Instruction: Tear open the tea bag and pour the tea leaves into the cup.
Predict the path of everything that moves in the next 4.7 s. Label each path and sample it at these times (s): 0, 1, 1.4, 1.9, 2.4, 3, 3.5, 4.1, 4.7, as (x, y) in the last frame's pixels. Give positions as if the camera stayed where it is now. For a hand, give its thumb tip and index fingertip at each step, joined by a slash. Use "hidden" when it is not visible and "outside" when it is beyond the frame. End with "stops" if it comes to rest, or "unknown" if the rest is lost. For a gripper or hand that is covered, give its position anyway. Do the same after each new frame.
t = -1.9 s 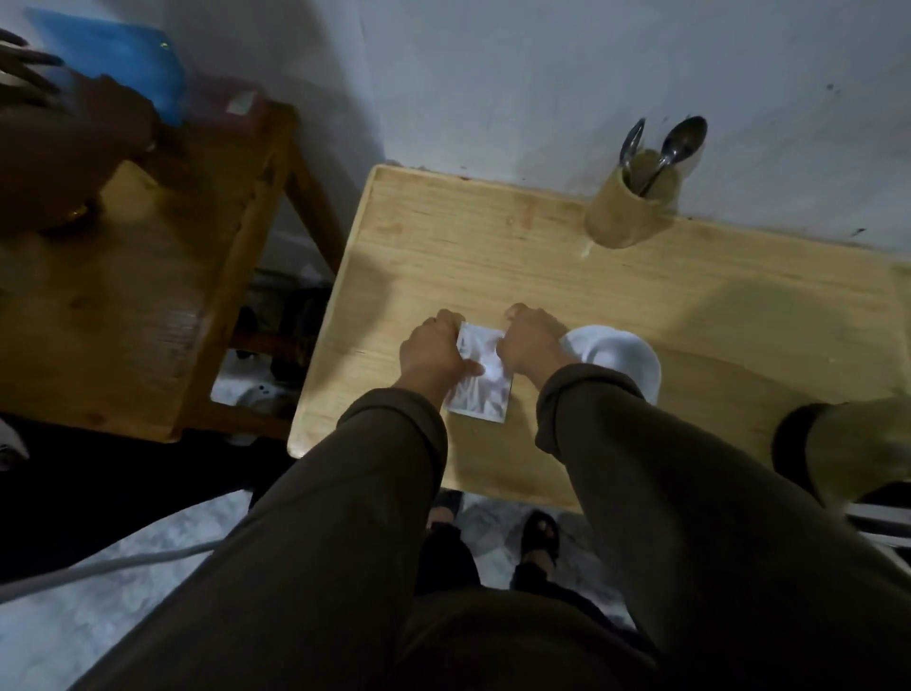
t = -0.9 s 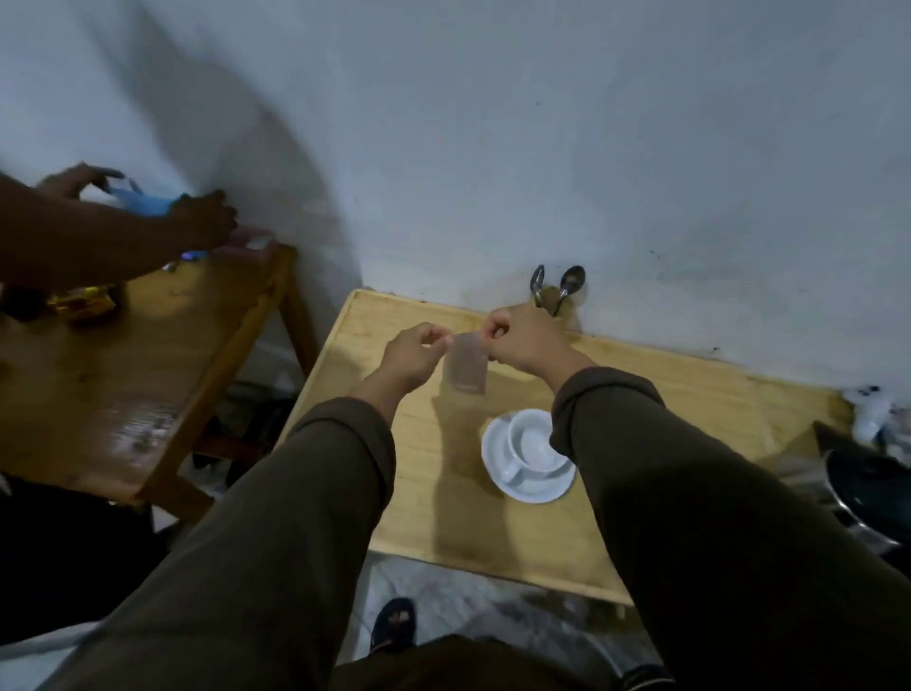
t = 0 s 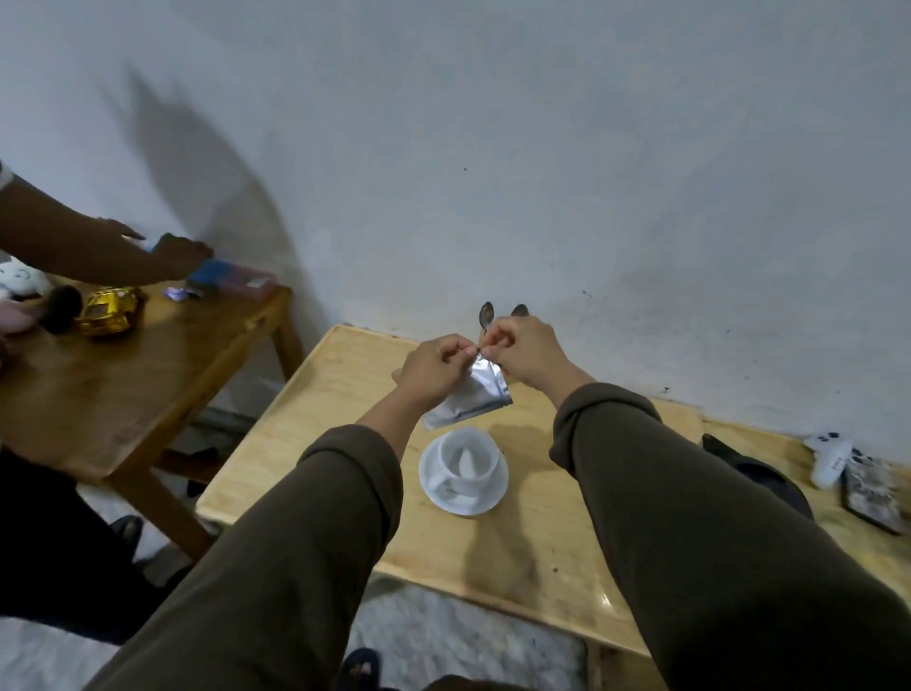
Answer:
silver foil tea packet: (468, 392) (467, 400) (450, 400) (450, 413) (453, 459) (468, 451) (468, 422) stops
left hand: (476, 348)/(480, 359) (459, 353)/(475, 364) (431, 357)/(448, 360) (434, 373)/(441, 375) (440, 420)/(436, 431) (456, 422)/(450, 437) (425, 381)/(439, 425) (432, 389)/(444, 423) (433, 398)/(454, 419)
right hand: (487, 352)/(486, 350) (478, 364)/(476, 362) (485, 377)/(486, 378) (488, 385)/(493, 387) (493, 445)/(480, 438) (492, 454)/(484, 454) (487, 438)/(500, 444) (486, 431)/(497, 442) (486, 427)/(489, 435)

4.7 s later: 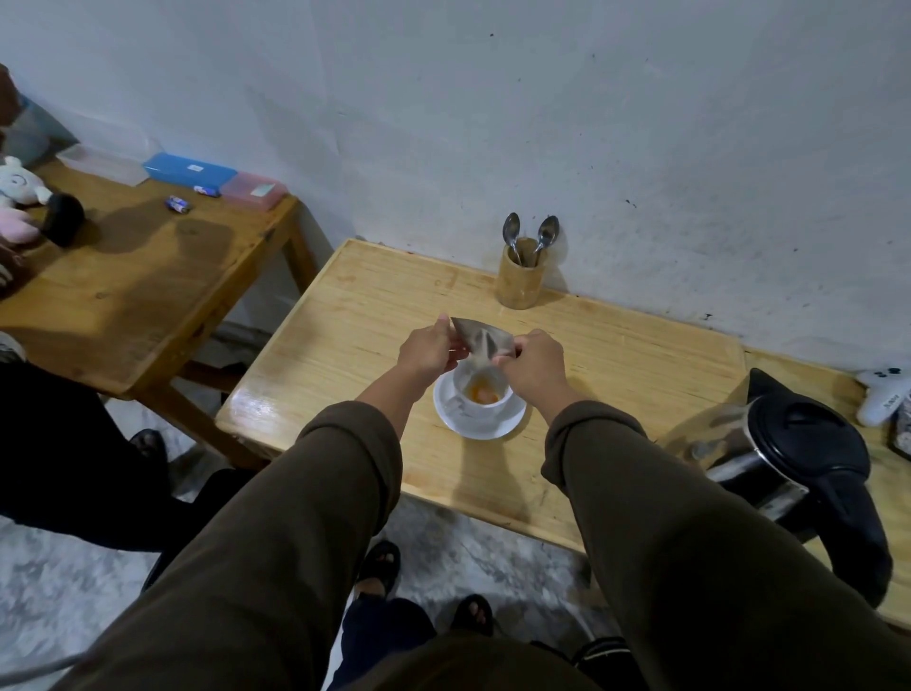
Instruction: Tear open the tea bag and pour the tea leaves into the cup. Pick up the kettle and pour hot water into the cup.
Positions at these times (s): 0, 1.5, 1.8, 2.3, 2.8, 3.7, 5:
silver foil tea packet: (481, 343) (469, 350) (464, 359) (422, 362) (397, 398) stops
steel electric kettle with black handle: (780, 466) (780, 466) (780, 466) (780, 466) (780, 466) (780, 466) (802, 565)
left hand: (447, 320)/(469, 344) (439, 342)/(450, 348) (430, 332)/(449, 362) (397, 372)/(396, 366) (374, 417)/(377, 404) (485, 472)/(458, 428) (461, 413)/(454, 430)
right hand: (503, 353)/(506, 361) (501, 354)/(511, 363) (499, 360)/(493, 363) (433, 369)/(423, 367) (394, 417)/(396, 416) (666, 455)/(669, 440) (825, 528)/(823, 500)

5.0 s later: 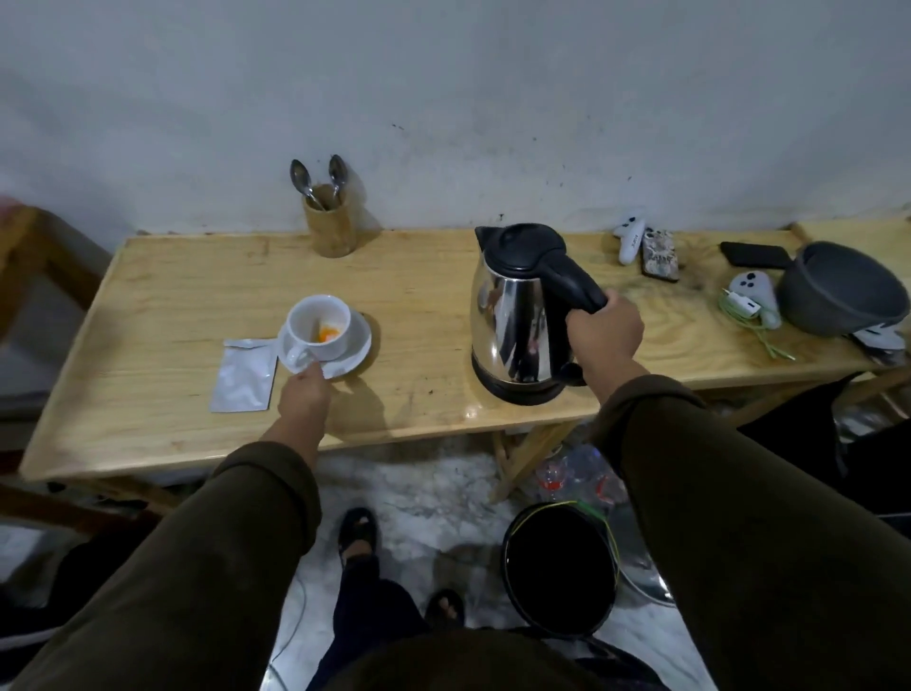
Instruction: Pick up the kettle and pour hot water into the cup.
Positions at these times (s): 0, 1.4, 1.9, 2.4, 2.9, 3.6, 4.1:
steel electric kettle with black handle: (527, 313) (440, 322) (445, 322) (445, 322) (443, 320) (444, 319) (454, 308)
left hand: (309, 356)/(314, 378) (302, 344)/(310, 367) (304, 346)/(311, 366) (304, 345)/(311, 364) (303, 345)/(310, 365) (300, 340)/(309, 364) (310, 355)/(314, 377)
right hand: (581, 318)/(577, 301) (437, 256)/(434, 248) (434, 252)/(431, 242) (431, 252)/(428, 241) (428, 250)/(425, 239) (432, 247)/(429, 235) (485, 258)/(483, 250)

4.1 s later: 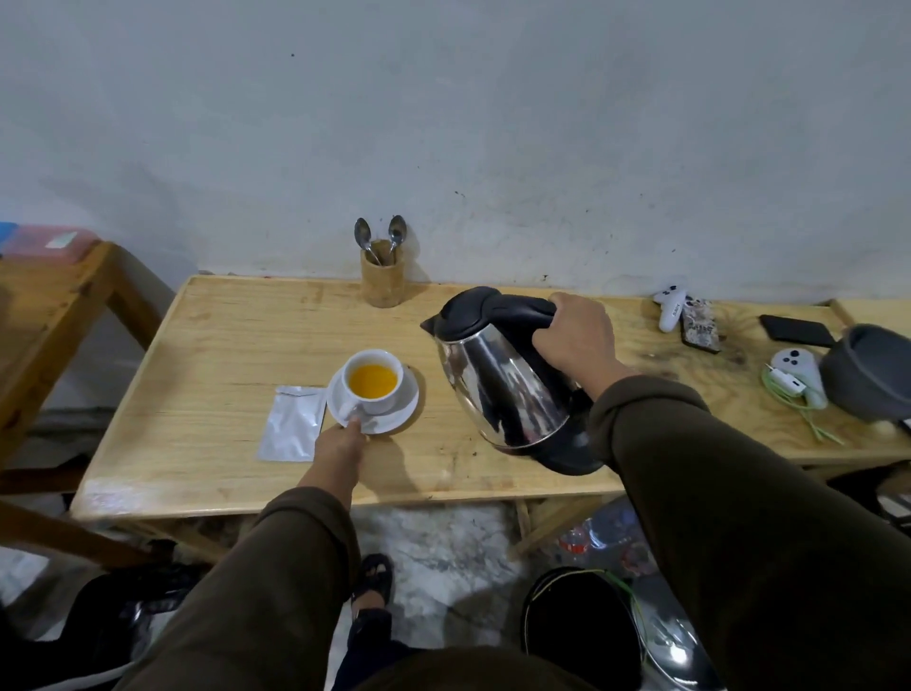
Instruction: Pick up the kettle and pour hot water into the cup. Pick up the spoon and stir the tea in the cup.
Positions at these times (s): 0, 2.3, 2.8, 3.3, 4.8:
steel electric kettle with black handle: (510, 376) (600, 368) stops
metal spoon: (366, 242) (366, 242) (366, 242) (366, 241) (384, 379)
left hand: (360, 409)/(358, 429) (328, 433)/(335, 438) (316, 407)/(323, 407) (335, 385)/(334, 393) (359, 397)/(340, 407)
right hand: (551, 335)/(554, 331) (482, 417)/(488, 415) (397, 293)/(392, 307) (372, 254)/(376, 259) (385, 372)/(376, 376)

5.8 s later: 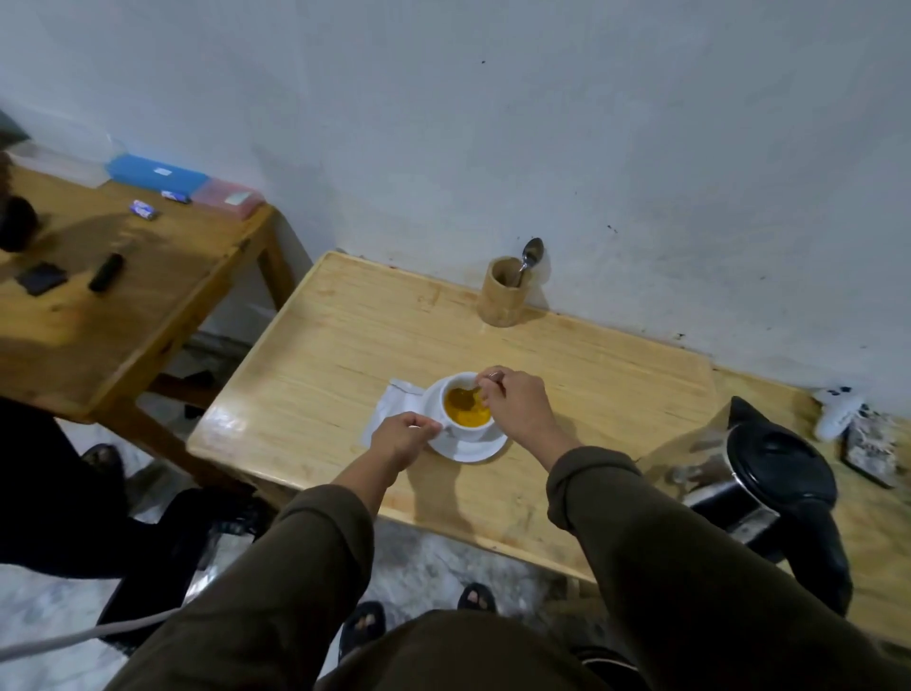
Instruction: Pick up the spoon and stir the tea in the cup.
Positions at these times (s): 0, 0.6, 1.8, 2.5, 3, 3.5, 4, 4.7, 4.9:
metal spoon: (481, 390) (473, 399) (486, 390) (478, 383) (474, 386) (487, 394) (481, 420) (480, 469) (496, 464)
right hand: (486, 378)/(475, 385) (480, 381)/(476, 399) (486, 372)/(483, 385) (478, 371)/(471, 385) (476, 374)/(468, 385) (488, 381)/(481, 391) (471, 427)/(467, 420) (479, 503)/(480, 485) (495, 503)/(509, 486)

